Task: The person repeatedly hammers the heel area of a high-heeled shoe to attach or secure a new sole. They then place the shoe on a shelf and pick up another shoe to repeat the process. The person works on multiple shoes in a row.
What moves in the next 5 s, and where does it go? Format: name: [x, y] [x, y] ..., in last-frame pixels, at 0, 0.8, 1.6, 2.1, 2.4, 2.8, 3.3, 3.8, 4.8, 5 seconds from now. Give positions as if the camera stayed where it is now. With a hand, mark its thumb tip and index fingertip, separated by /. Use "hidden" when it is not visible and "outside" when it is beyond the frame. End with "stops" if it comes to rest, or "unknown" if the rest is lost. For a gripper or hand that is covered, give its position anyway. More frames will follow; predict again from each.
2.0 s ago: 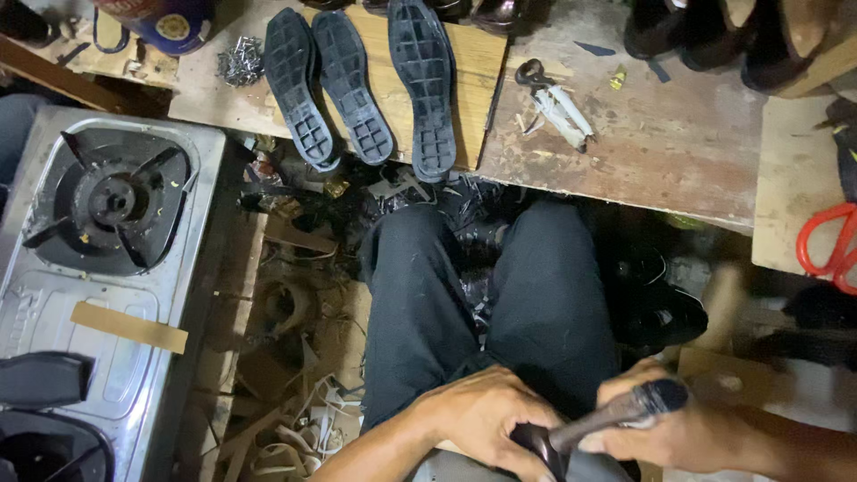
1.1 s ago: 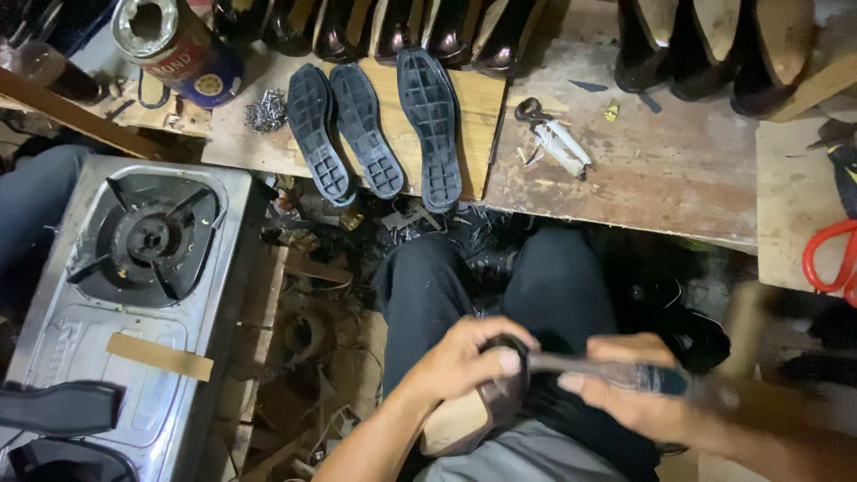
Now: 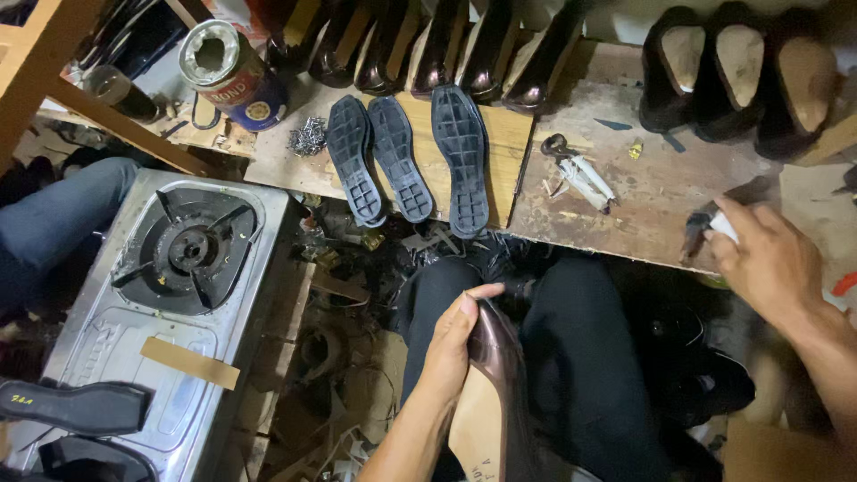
hammer with white-wrapped handle: [734, 233] [762, 240] stops
glossy brown shoe with black sole: [490, 399] [581, 356] [592, 279] [615, 72] [618, 66] [619, 65] [635, 73] [599, 295] [514, 392] [519, 396]
left hand: [469, 299]/[500, 290] [476, 291]/[514, 272] [462, 272]/[473, 251] [479, 297]/[481, 289] [480, 296]/[483, 286] [479, 295]/[484, 285] [487, 294]/[490, 286] [549, 350]/[510, 274] [527, 430]/[505, 353] [523, 428]/[510, 356]
right hand: [712, 233]/[722, 196] [631, 429]/[604, 364] [613, 342]/[620, 282] [595, 88]/[633, 44] [596, 75]/[641, 30] [600, 75]/[634, 40] [643, 64]/[648, 53] [601, 325]/[601, 263] [571, 388]/[547, 370] [570, 395]/[550, 373]

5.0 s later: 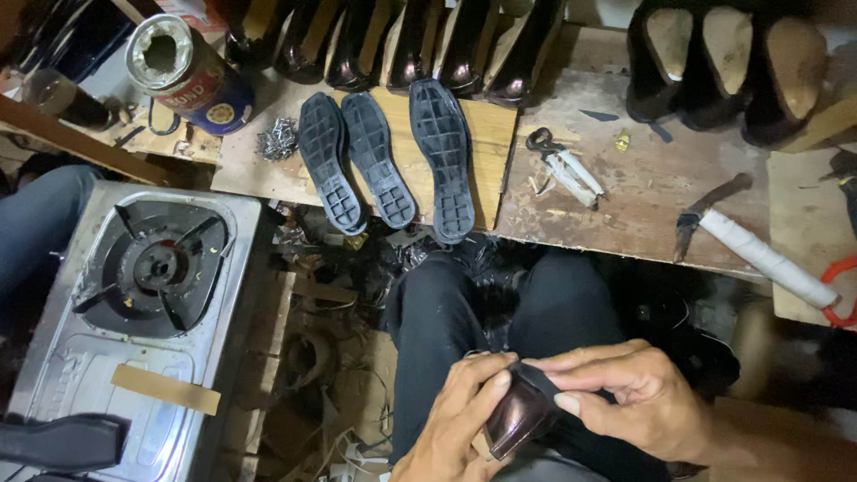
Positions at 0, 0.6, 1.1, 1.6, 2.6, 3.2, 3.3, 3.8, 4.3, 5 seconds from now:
glossy brown shoe with black sole: [516, 412] [523, 401] [637, 177] [599, 51] stops
glossy brown shoe with tan underside: [525, 51] [525, 51] [525, 51] [525, 51] [525, 51] [525, 51] [525, 51] [536, 46] [504, 148] [435, 342]
left hand: [520, 439]/[504, 372] [507, 430]/[499, 324] [443, 320]/[439, 299] [428, 325]/[437, 301] [480, 333]/[453, 284] [451, 324]/[463, 307] [454, 322]/[464, 303] [453, 320]/[463, 312] [437, 304]/[423, 264] [408, 325]/[420, 303]
right hand: [566, 402]/[545, 381] [559, 445]/[520, 383] [656, 233]/[677, 172] [575, 70]/[623, 29] [485, 333]/[482, 332] [527, 168]/[521, 161] [525, 114]/[534, 95] [525, 63]/[560, 31] [542, 217]/[550, 168] [460, 54]/[498, 21]

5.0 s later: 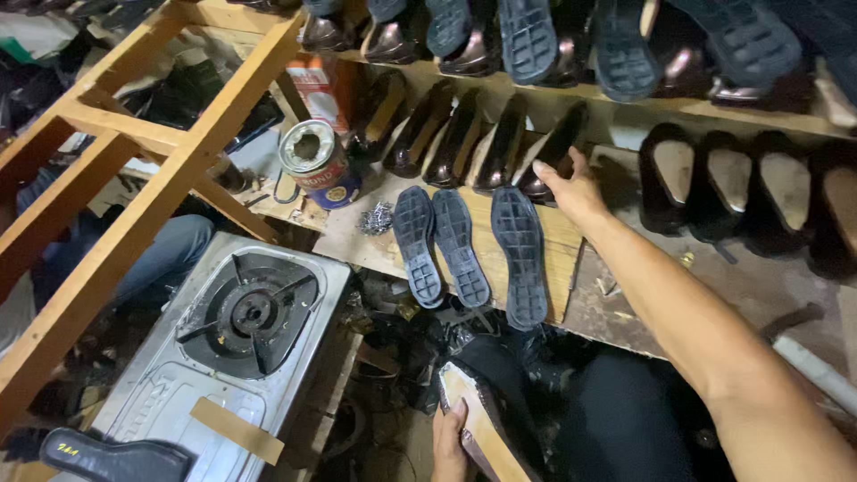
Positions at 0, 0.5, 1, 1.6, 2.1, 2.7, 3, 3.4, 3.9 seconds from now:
glossy brown shoe with tan underside: [485, 428] [498, 429] [508, 439] outside outside outside outside outside outside
glossy brown shoe with tan underside: [553, 154] [543, 168] stops
black rubber sole: [520, 257] [520, 257] [522, 258] [655, 417] outside outside outside outside outside
left hand: [457, 405]/[469, 384] [471, 404]/[479, 379] [484, 403]/[490, 383] [548, 475]/[549, 423] [538, 444]/[553, 428] [516, 471]/[571, 428] [525, 481]/[573, 429] outside/[573, 437] outside/[559, 472]
right hand: [534, 165]/[569, 142] [534, 186]/[547, 163] [516, 235]/[522, 212] [665, 401]/[638, 374] outside/[634, 481] outside outside outside outside

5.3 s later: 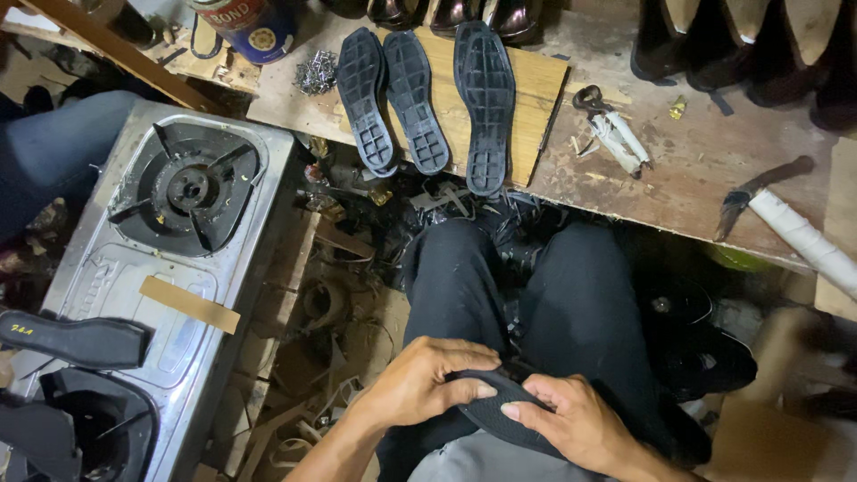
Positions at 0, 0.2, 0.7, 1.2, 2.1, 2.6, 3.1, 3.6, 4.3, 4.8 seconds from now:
glossy brown shoe with tan underside: [514, 398] [514, 398] [510, 396] [516, 310] [536, 320] [539, 329] [533, 330] [542, 354] [540, 380] [547, 382]
black rubber sole: [509, 410] [506, 409] [499, 416] [533, 342] [536, 345] [538, 350] [534, 350] [541, 374] [541, 394] [550, 394]
left hand: [484, 395]/[494, 367] [486, 386]/[490, 369] [484, 402]/[482, 377] [469, 358]/[458, 344] [529, 303]/[520, 282] [534, 304]/[517, 295] [533, 298]/[511, 286] [539, 333]/[517, 320] [549, 360]/[547, 326] [535, 366]/[532, 327]
right hand: [509, 408]/[523, 411] [507, 408]/[528, 413] [507, 411]/[539, 422] [585, 342]/[582, 306] [550, 316]/[556, 294] [552, 324]/[560, 307] [549, 316]/[554, 303] [559, 350]/[569, 329] [559, 373]/[568, 350] [548, 378]/[558, 356]

